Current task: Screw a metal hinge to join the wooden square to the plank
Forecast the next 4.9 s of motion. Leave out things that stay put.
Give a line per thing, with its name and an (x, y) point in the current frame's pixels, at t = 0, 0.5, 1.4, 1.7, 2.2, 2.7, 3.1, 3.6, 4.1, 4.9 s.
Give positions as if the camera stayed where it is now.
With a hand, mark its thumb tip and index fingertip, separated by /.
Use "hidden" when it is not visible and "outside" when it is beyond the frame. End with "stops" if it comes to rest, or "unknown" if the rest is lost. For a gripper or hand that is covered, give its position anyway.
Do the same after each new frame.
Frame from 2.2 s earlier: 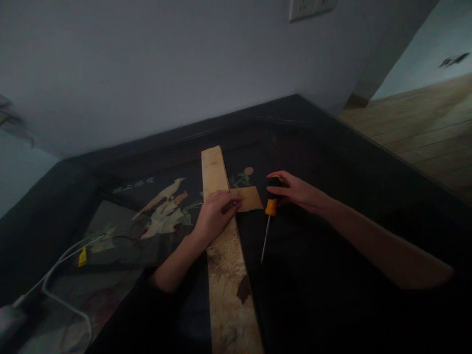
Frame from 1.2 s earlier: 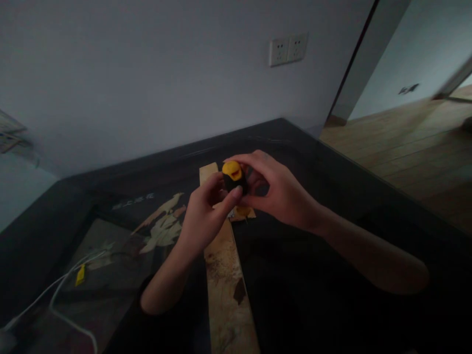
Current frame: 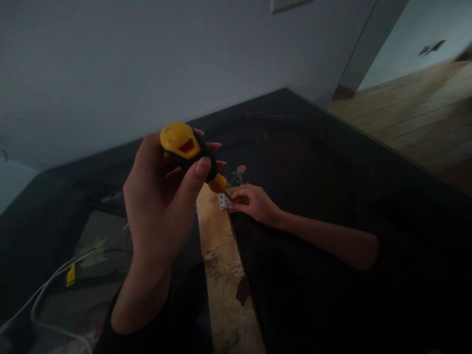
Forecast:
yellow and black screwdriver: (204, 169) (209, 169) (219, 170) (238, 157) (232, 155) (227, 159) (223, 159) (223, 160) (223, 157) (225, 153)
left hand: (211, 160)/(199, 137) (220, 164)/(208, 143) (242, 174)/(218, 148) (262, 165)/(244, 138) (242, 158)/(239, 112) (251, 166)/(247, 123) (246, 162)/(244, 115) (247, 164)/(235, 116) (236, 165)/(238, 115) (237, 158)/(239, 111)
right hand: (228, 208)/(229, 205) (229, 207)/(228, 205) (228, 207)/(229, 206) (228, 207)/(230, 206) (228, 208)/(231, 206) (228, 206)/(230, 206) (231, 217)/(226, 192) (234, 216)/(225, 194) stops

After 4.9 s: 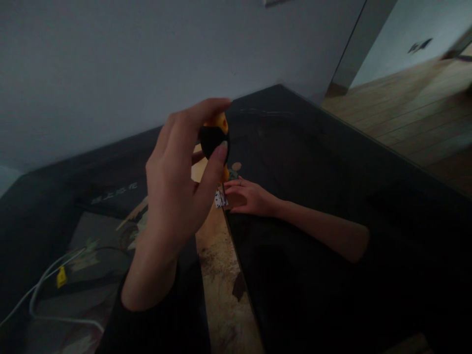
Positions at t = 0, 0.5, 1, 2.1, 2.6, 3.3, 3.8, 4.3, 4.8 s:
yellow and black screwdriver: (217, 148) (236, 149) (226, 154) (221, 169) (220, 169) (220, 172) (220, 173) (227, 172) (230, 178)
left hand: (230, 154)/(230, 104) (246, 157)/(250, 112) (241, 145)/(238, 109) (229, 148)/(222, 127) (227, 153)/(221, 144) (237, 146)/(223, 134) (240, 142)/(224, 140) (242, 147)/(226, 128) (247, 148)/(241, 136)

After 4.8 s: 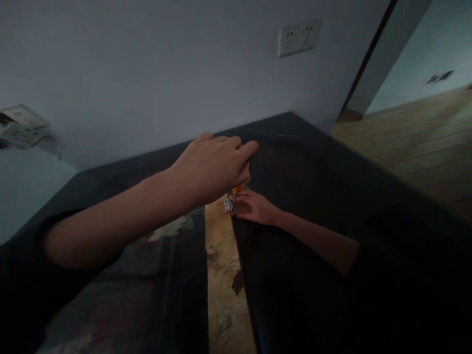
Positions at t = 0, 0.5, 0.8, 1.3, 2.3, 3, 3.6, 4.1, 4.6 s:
yellow and black screwdriver: (239, 185) (248, 177) (248, 180) (252, 174) (251, 180) (252, 180) (254, 178) (252, 178) (250, 178)
left hand: (252, 164)/(250, 156) (258, 173)/(258, 163) (263, 171)/(261, 154) (264, 175)/(268, 161) (263, 175)/(270, 156) (262, 174)/(270, 158) (266, 172)/(263, 159) (227, 202)/(228, 200) (231, 210)/(234, 208)
right hand: (236, 217)/(230, 203) (237, 217)/(231, 204) (237, 217)/(231, 202) (237, 217)/(232, 202) (236, 218)/(230, 199) (237, 220)/(229, 195) (272, 140)/(260, 133) (245, 174)/(250, 159) (246, 173)/(254, 163)

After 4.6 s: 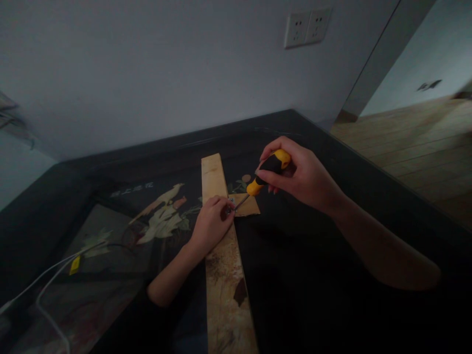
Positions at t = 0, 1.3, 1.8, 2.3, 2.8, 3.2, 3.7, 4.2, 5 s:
yellow and black screwdriver: (260, 181) (284, 164) (282, 152) (302, 189) (326, 212) (331, 211) (335, 205) (338, 204) (338, 233)
wooden plank with hinge and wooden square: (223, 249) (223, 249) (223, 249) (223, 249) (222, 245) (232, 238) (266, 226) (280, 217) (279, 214)
left hand: (231, 211)/(235, 209) (230, 212)/(234, 207) (215, 226)/(208, 208) (238, 246)/(230, 218) (236, 239)/(225, 211) (243, 232)/(233, 210) (275, 217)/(266, 196) (295, 208)/(282, 190) (331, 300)/(326, 261)
right hand: (257, 175)/(265, 163) (282, 149)/(290, 138) (296, 144)/(308, 138) (319, 188)/(313, 183) (337, 223)/(332, 211) (338, 226)/(332, 215) (343, 221)/(332, 209) (343, 220)/(330, 209) (344, 254)/(328, 241)

